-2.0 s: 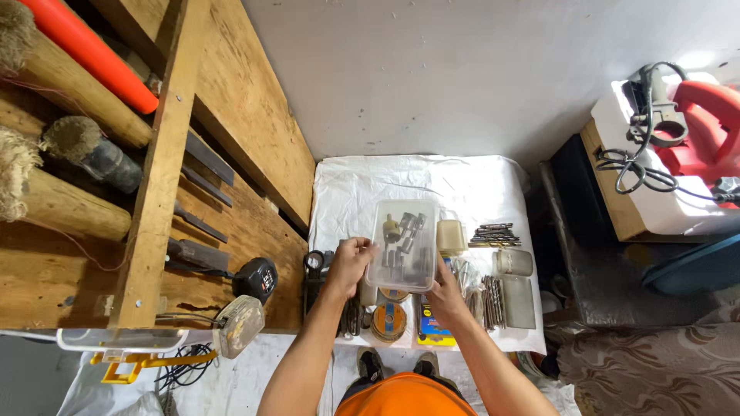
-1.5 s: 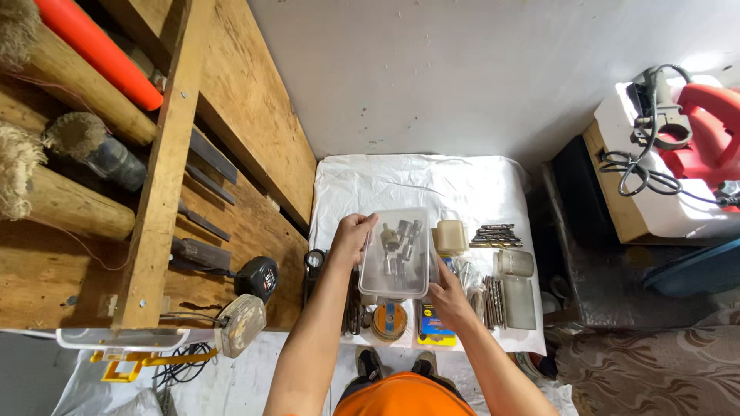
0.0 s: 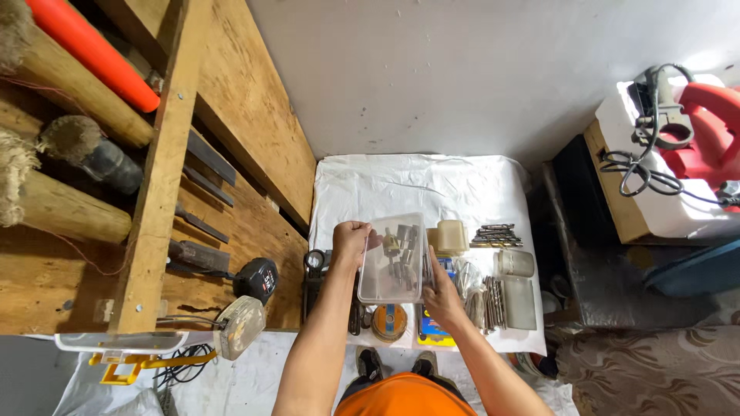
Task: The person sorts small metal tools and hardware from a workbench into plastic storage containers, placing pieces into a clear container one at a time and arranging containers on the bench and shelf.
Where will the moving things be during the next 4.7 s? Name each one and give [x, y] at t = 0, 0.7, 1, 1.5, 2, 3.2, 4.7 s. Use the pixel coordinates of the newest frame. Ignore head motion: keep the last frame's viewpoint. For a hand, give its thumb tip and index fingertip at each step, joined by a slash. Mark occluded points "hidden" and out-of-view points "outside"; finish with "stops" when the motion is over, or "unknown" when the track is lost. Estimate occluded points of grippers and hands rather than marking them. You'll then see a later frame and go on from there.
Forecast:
clear plastic container: [394, 259] [407, 252] [420, 245] [454, 237] [463, 242] [404, 244] [344, 251]
clear plastic lid: [391, 258] [383, 258] [366, 267] [391, 290] [417, 293] [412, 302] [412, 302]
yellow hole saw bit: [391, 245] [393, 241] [407, 230] [443, 221] [452, 226] [387, 239] [400, 227]
large chrome socket: [404, 233] [406, 230] [422, 223] [460, 216] [469, 220] [403, 231] [343, 228]
left hand: [370, 223]/[372, 228] [363, 218]/[365, 215] [340, 233]/[338, 228] [381, 256]/[376, 250] [397, 256]/[394, 246] [383, 268]/[382, 250] [323, 268]/[321, 252]
right hand: [431, 289]/[430, 244] [426, 284]/[430, 251] [441, 275]/[444, 246] [466, 269]/[480, 240] [476, 277]/[490, 247] [386, 252]/[397, 243] [408, 225]/[406, 219]

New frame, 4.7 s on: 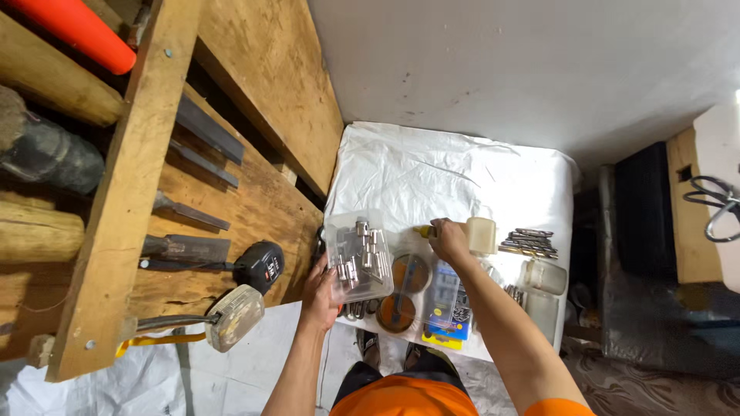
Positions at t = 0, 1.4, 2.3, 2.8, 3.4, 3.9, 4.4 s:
clear plastic container: [360, 254] [364, 254] [372, 254] [373, 253] [373, 252] [388, 250] [404, 262]
large chrome socket: [362, 228] [369, 229] [377, 228] [378, 227] [378, 226] [394, 225] [412, 222]
medium chrome socket: [376, 236] [383, 237] [389, 238] [389, 235] [390, 236] [404, 233] [403, 234]
chrome socket: [368, 259] [373, 259] [380, 260] [380, 258] [382, 258] [394, 256] [391, 256]
chrome socket: [350, 269] [356, 268] [364, 268] [364, 266] [365, 266] [375, 262] [373, 263]
left hand: [333, 270]/[334, 250] [340, 269]/[341, 247] [345, 266]/[344, 248] [347, 265]/[348, 245] [348, 264]/[349, 244] [363, 262]/[362, 242] [380, 259]/[381, 238]
right hand: [434, 231]/[433, 223] [434, 233]/[432, 222] [437, 233]/[432, 230] [435, 239]/[435, 229] [435, 236]/[439, 233] [419, 226]/[418, 219] [414, 235]/[418, 232]

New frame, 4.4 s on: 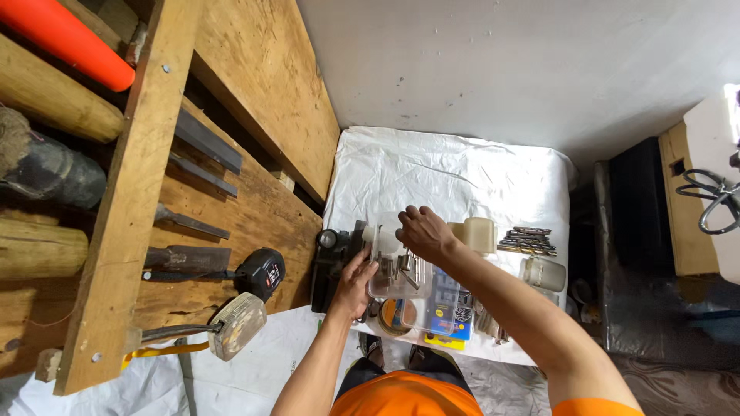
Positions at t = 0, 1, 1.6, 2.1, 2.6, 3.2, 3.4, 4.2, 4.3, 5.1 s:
clear plastic container: [400, 266] [378, 257] [390, 253] [399, 256] [374, 250] [368, 250] [370, 250] [386, 250] [387, 251] [376, 250]
large chrome socket: [406, 226] [435, 220] hidden hidden hidden hidden hidden [428, 224] stops
medium chrome socket: [397, 238] [395, 239] [404, 236] [412, 229] [419, 221] hidden hidden [418, 226] stops
chrome socket: [386, 261] [379, 261] [389, 258] [384, 257] [378, 256] [375, 255] [377, 255] [392, 258] [392, 258] [428, 218]
left hand: [376, 264]/[375, 244] [353, 268]/[352, 249] [365, 262]/[363, 243] [374, 259]/[375, 240] [350, 261]/[351, 242] [343, 263]/[343, 245] [344, 261]/[342, 245] [362, 264]/[362, 245] [365, 264]/[366, 244] [351, 262]/[349, 243]
right hand: [408, 239]/[412, 236] [437, 227]/[434, 220] [422, 226]/[418, 217] [412, 238]/[415, 239] [421, 223]/[421, 217] [415, 228]/[413, 225] [414, 226]/[407, 219] [404, 258]/[396, 246] [399, 259]/[395, 254] [428, 225]/[434, 215]

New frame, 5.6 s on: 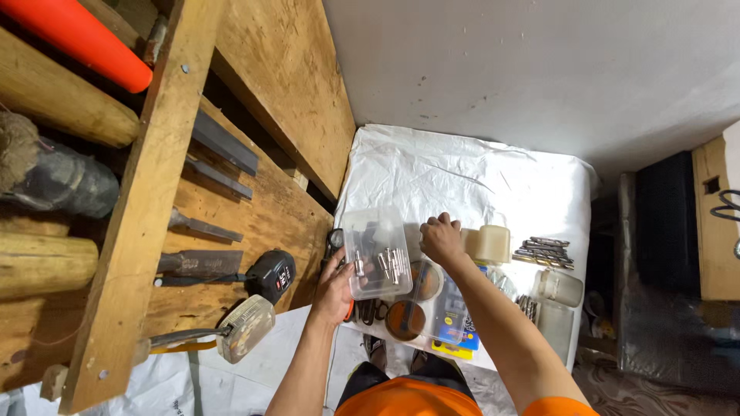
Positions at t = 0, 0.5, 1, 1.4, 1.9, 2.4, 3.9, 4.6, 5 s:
clear plastic container: [377, 252] [379, 250] [393, 240] [404, 246] [371, 250] [372, 251] [390, 244] [376, 247] [378, 246]
chrome socket: [360, 265] [361, 262] [384, 253] [401, 246] [422, 238] hidden hidden [422, 233] [422, 233]
slim metal driver bit: [383, 265] [385, 261] [382, 261] [379, 261] [376, 261] [378, 265] hidden [420, 216] [423, 218]
slim metal driver bit: [390, 263] [393, 261] [389, 261] [387, 261] [383, 261] [385, 263] hidden [389, 250] [392, 248]
left hand: [349, 264]/[348, 246] [351, 261]/[351, 244] [372, 264]/[371, 245] [376, 268]/[377, 246] [345, 264]/[344, 247] [345, 264]/[346, 247] [370, 262]/[374, 245] [350, 261]/[349, 244] [353, 258]/[350, 242]
right hand: [424, 243]/[426, 235] [425, 240]/[422, 224] [380, 264]/[385, 255] [384, 274]/[388, 249] [427, 244]/[439, 222] [417, 243]/[420, 222] [386, 255]/[391, 248] [423, 215]/[419, 209] [428, 217]/[424, 212]

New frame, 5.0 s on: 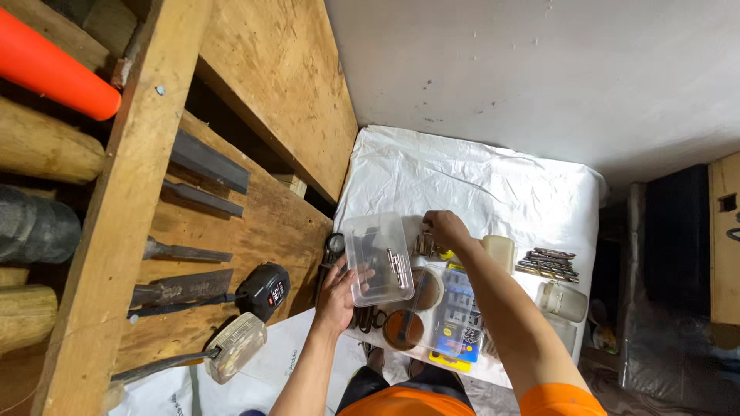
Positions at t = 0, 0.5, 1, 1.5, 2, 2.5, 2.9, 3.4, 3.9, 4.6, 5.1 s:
clear plastic container: [378, 259] [388, 255] [401, 257] [380, 259] [372, 261] [375, 258] [390, 255] [394, 253] [382, 258] [378, 256] [390, 255]
slim metal driver bit: [392, 261] [402, 258] [418, 245] [435, 231] [415, 232] [410, 235] [420, 244] [420, 244] [420, 244] [420, 244] hidden
slim metal driver bit: [398, 272] [407, 267] [403, 269] [399, 270] [393, 271] [394, 266] [404, 255] [416, 241] [428, 227] [410, 237] [410, 237]
left hand: [351, 271]/[349, 254] [362, 270]/[360, 250] [379, 275]/[377, 253] [356, 274]/[354, 252] [346, 274]/[344, 255] [350, 272]/[348, 252] [367, 274]/[362, 252] [370, 275]/[368, 255] [356, 273]/[354, 254] [353, 271]/[351, 252] [368, 270]/[365, 249]
right hand: [431, 226]/[427, 221] [429, 232]/[426, 227] [408, 268]/[409, 261] [436, 222]/[440, 212] [414, 224]/[418, 221] [417, 217]/[418, 213] [413, 284]/[405, 273] [402, 285]/[399, 279] [431, 232]/[431, 222] [437, 223]/[430, 221] [431, 239]/[427, 235]

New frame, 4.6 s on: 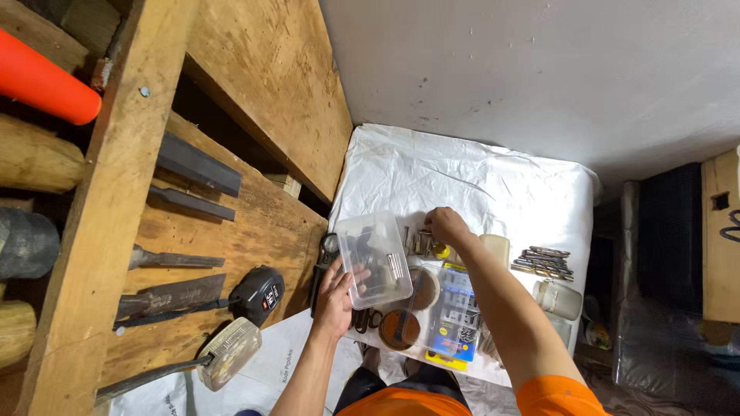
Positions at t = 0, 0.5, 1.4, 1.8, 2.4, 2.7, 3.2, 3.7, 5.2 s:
clear plastic container: [373, 259] [386, 257] [387, 256] [389, 262] [373, 260] [375, 260] [391, 262] [386, 265] [372, 276]
slim metal driver bit: [393, 267] [407, 267] [400, 262] [396, 260] [423, 237] [423, 235] [423, 241] [423, 248] [423, 248]
left hand: [348, 274]/[346, 254] [363, 273]/[360, 251] [365, 278]/[360, 259] [363, 274]/[364, 253] [347, 274]/[346, 256] [350, 275]/[347, 255] [370, 279]/[366, 254] [365, 283]/[363, 263] [346, 289]/[344, 269]
right hand: [433, 224]/[426, 222] [427, 241]/[423, 236] [398, 270]/[391, 271] [398, 258]/[393, 251] [425, 234]/[428, 233] [428, 230]/[425, 230] [408, 264]/[405, 257] [396, 266]/[394, 262] [458, 282]/[455, 275]

